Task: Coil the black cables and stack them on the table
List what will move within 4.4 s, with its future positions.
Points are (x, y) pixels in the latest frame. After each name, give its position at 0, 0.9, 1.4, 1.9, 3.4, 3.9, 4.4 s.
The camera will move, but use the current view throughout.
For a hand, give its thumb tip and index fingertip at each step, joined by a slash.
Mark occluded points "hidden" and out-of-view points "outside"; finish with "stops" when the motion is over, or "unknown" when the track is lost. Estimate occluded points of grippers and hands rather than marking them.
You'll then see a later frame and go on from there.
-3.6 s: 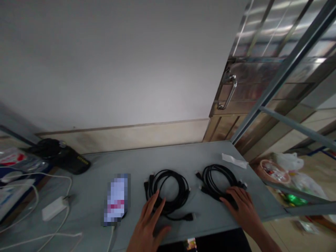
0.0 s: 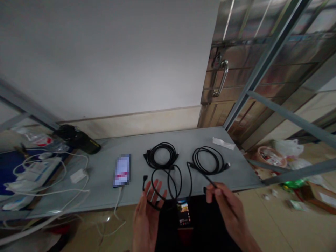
black cable: (173, 188) (163, 155) stops
black cable: (208, 160) (208, 160) (208, 160) (208, 160) (196, 198) (188, 181) (188, 186)
left hand: (145, 190)/(149, 183) (155, 154)/(155, 158) (150, 162)/(145, 158) (179, 170)/(180, 161) (185, 204)/(185, 191) (77, 200)/(86, 192) (130, 193)/(136, 181)

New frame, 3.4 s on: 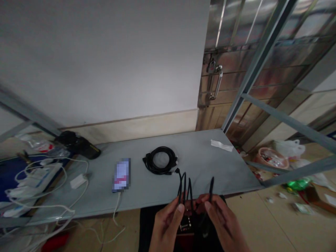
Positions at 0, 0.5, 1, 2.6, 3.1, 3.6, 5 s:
black cable: (193, 201) (185, 184) (185, 189) (186, 216) (182, 205) (180, 206) (162, 157)
left hand: (181, 207)/(182, 194) (76, 203)/(85, 196) (127, 196)/(134, 185) (195, 239)/(197, 230) (171, 198)/(173, 197) (167, 202)/(170, 201) (161, 174)/(154, 159)

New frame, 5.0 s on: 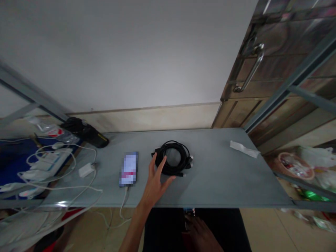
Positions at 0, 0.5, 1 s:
left hand: (172, 175)/(166, 157) (176, 172)/(171, 166) (187, 177)/(181, 162)

